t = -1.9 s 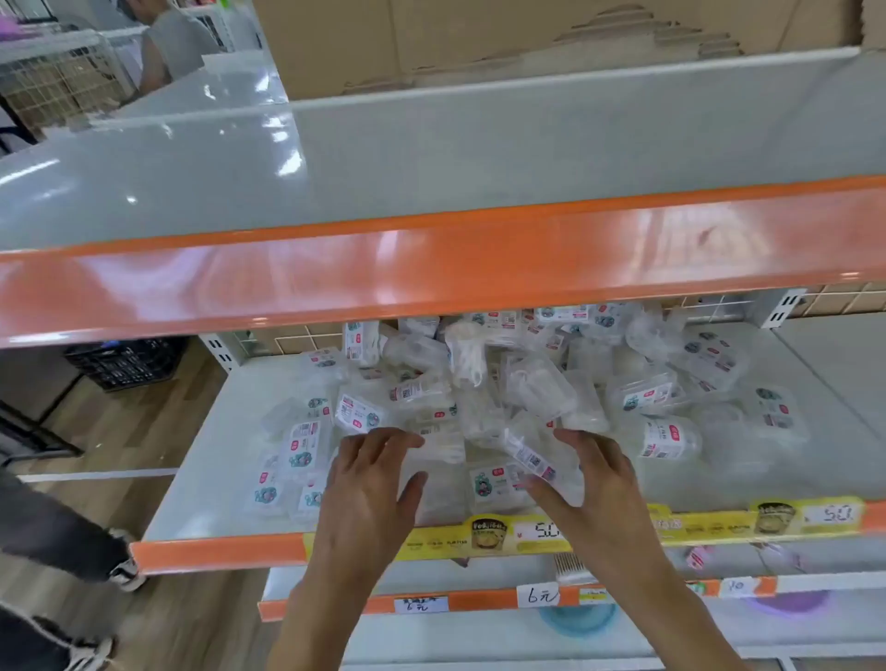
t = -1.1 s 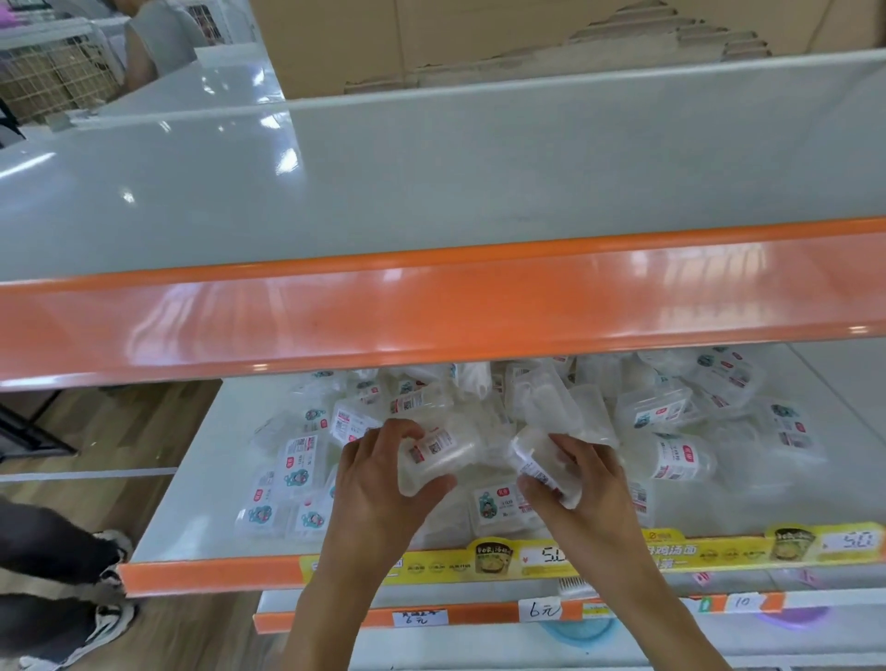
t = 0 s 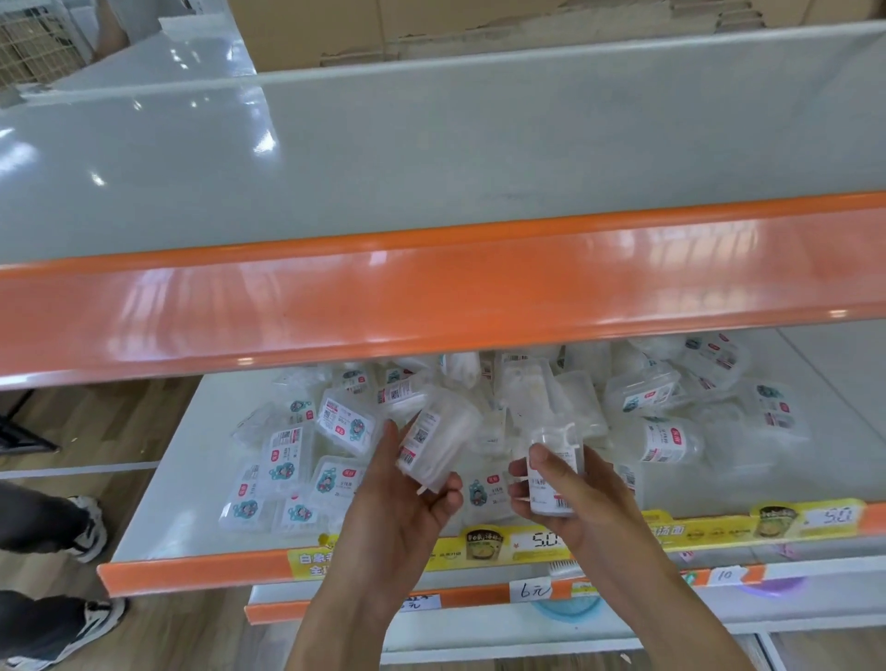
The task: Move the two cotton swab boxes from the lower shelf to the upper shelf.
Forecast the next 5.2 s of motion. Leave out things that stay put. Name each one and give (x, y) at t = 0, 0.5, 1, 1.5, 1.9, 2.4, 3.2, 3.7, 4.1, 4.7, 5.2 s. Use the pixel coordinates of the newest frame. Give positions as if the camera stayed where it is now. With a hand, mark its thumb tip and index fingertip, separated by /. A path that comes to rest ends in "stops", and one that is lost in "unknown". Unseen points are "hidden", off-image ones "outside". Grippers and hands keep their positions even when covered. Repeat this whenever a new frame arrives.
round clear cotton swab container: (438, 440) (568, 480) outside outside outside outside outside outside outside outside outside
round clear cotton swab container: (554, 469) (672, 510) outside outside outside outside outside outside outside outside outside
left hand: (404, 423)/(445, 417) (588, 498)/(571, 456) outside outside outside outside outside outside outside outside outside
right hand: (534, 461)/(528, 452) (678, 495)/(652, 488) outside outside outside outside outside outside outside outside outside

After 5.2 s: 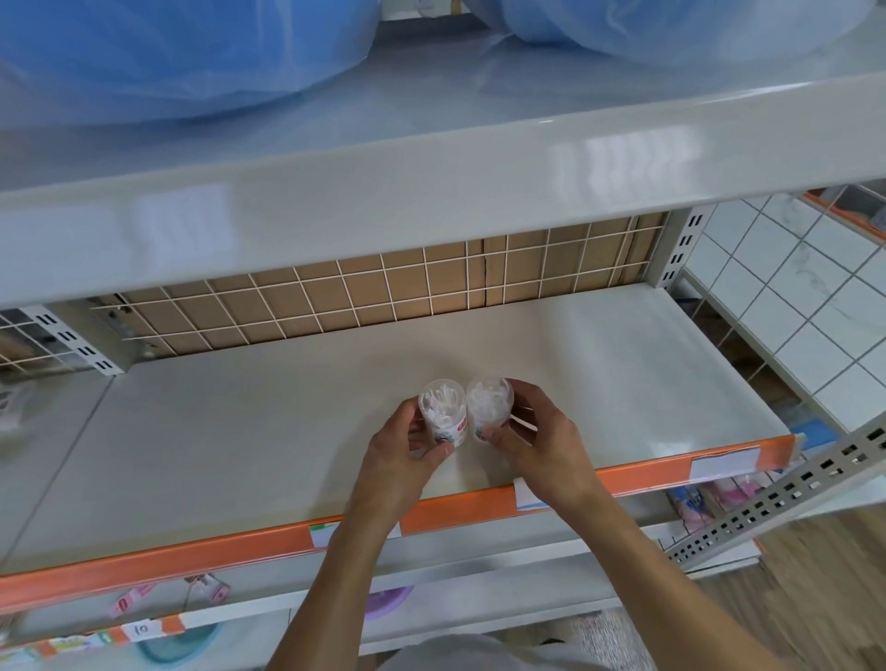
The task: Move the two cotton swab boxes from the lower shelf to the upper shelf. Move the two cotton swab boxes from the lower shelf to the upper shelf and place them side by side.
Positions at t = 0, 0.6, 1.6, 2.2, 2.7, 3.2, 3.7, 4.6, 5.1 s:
left hand: (455, 444)/(434, 402) (399, 473)/(384, 438) outside outside outside outside outside outside outside
right hand: (483, 428)/(497, 386) (478, 487)/(481, 433) outside outside outside outside outside outside outside

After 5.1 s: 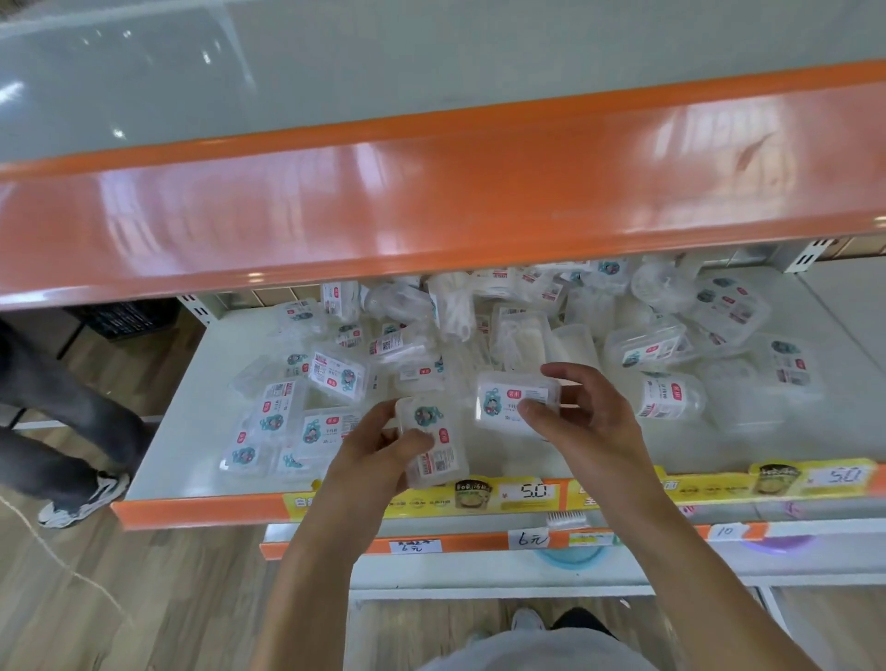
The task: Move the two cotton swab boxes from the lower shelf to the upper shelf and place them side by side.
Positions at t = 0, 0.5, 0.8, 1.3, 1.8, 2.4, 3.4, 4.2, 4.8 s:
flat clear cotton swab box: (431, 439) (510, 414) (643, 426) outside outside outside (859, 263) (845, 261) (851, 259)
flat clear cotton swab box: (516, 403) (637, 431) (799, 464) outside outside outside outside outside outside
left hand: (424, 443)/(432, 412) (493, 433)/(489, 406) (627, 442)/(622, 395) outside outside outside (879, 263)/(833, 259) (860, 258)/(826, 258) (874, 258)/(832, 258)
right hand: (525, 402)/(542, 367) (654, 439)/(678, 412) (833, 481)/(855, 454) outside outside outside outside outside outside

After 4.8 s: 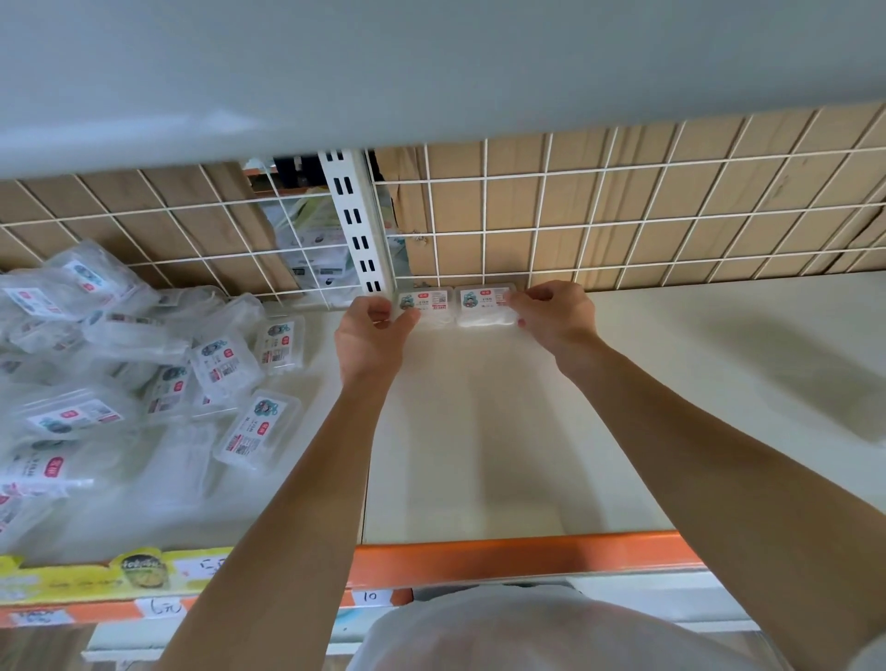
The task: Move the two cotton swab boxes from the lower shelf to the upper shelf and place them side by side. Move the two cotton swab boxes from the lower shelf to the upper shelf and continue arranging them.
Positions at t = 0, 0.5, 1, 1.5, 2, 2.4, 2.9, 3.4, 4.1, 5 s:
flat clear cotton swab box: (72, 414) (72, 414) (72, 414) (72, 414) (72, 414) (72, 414) (8, 404) outside outside outside
left hand: (412, 306)/(390, 305) (411, 361)/(397, 349) (309, 494)/(293, 464) (37, 608)/(41, 563) outside outside outside outside outside outside
right hand: (515, 291)/(521, 308) (486, 343)/(496, 321) (370, 482)/(369, 423) (100, 596)/(125, 518) outside/(9, 468) (82, 420)/(94, 366) (11, 402)/(30, 382) outside outside outside

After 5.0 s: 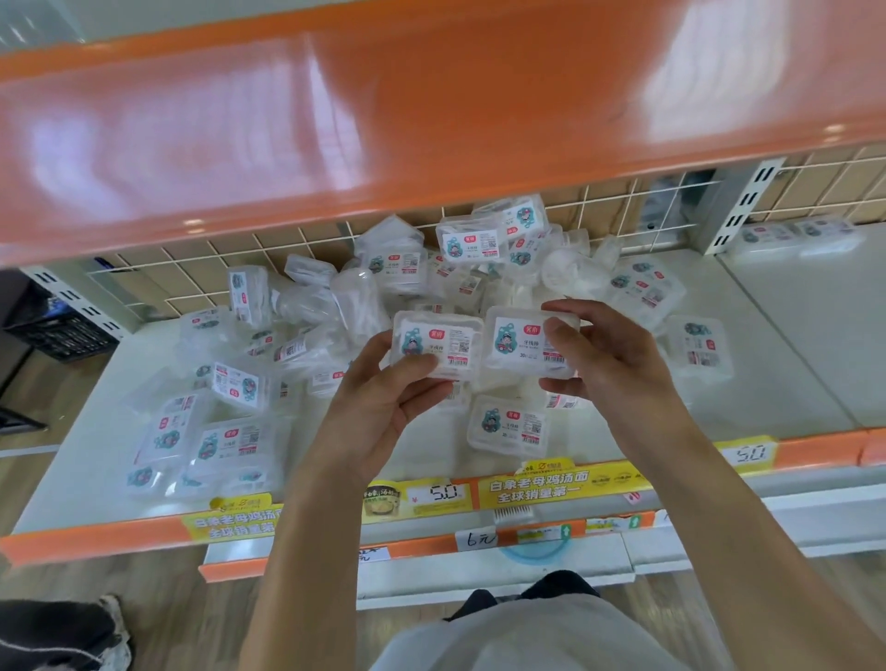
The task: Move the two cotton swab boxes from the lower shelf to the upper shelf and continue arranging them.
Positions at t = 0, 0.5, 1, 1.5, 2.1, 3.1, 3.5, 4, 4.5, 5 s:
flat clear cotton swab box: (436, 344) (483, 341) (643, 325) (872, 366) (843, 307) (788, 280) (778, 271) stops
flat clear cotton swab box: (530, 342) (601, 348) (813, 352) outside outside (871, 269) (863, 263) stops
left hand: (432, 362)/(431, 339) (462, 332)/(470, 327) (629, 328)/(621, 322) outside/(843, 367) (864, 303)/(823, 303) (798, 266)/(770, 279) (785, 255)/(761, 270) (789, 253)/(766, 269) (791, 248)/(763, 267) (869, 314)/(829, 313)
right hand: (552, 326)/(543, 311) (618, 349)/(619, 315) (853, 352)/(858, 324) outside outside outside outside (885, 247)/outside outside outside

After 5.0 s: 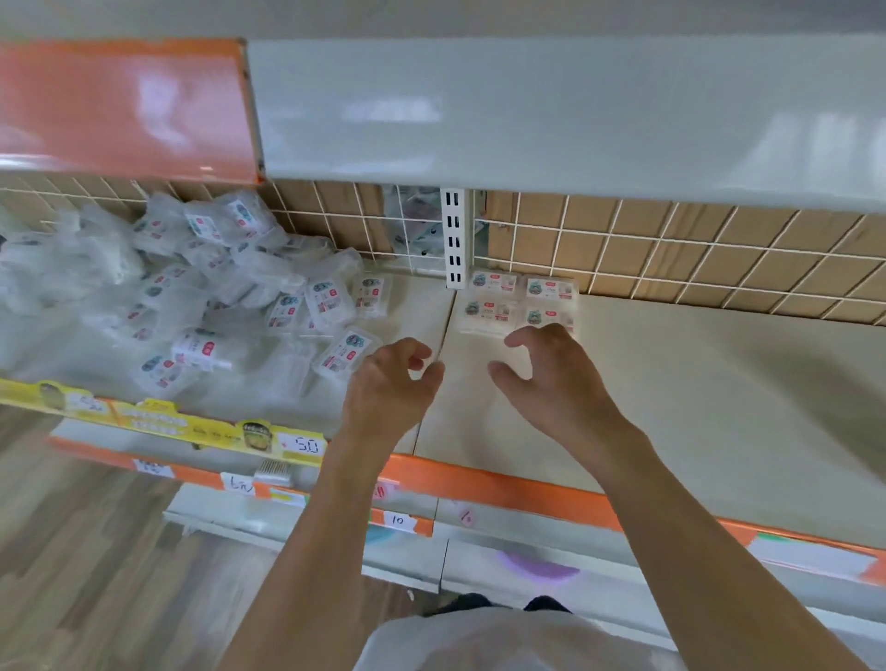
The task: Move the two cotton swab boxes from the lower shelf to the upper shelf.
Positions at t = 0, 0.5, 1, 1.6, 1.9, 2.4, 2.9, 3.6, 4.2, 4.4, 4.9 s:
flat clear cotton swab box: (11, 287) (11, 287) (11, 287) (11, 287) (11, 287) (11, 287) (14, 284) outside outside outside (1, 273)
flat clear cotton swab box: hidden hidden hidden (128, 304) (128, 304) (128, 304) (80, 308) (80, 305) (95, 302) (97, 296) (106, 303)
left hand: (437, 357)/(429, 351) (279, 423)/(269, 399) (75, 430)/(77, 404) (0, 382)/(5, 362) outside outside (8, 287)/(9, 270) outside outside/(22, 271) outside/(12, 260) outside/(16, 261)
right hand: (493, 363)/(508, 343) (315, 435)/(329, 386) (89, 453)/(112, 401) (15, 373)/(45, 340) (37, 321)/(76, 291) (75, 324)/(111, 291) (37, 280)/(70, 287) (23, 293)/(63, 288) (36, 302)/(70, 275) (36, 298)/(82, 281) (57, 300)/(82, 285)

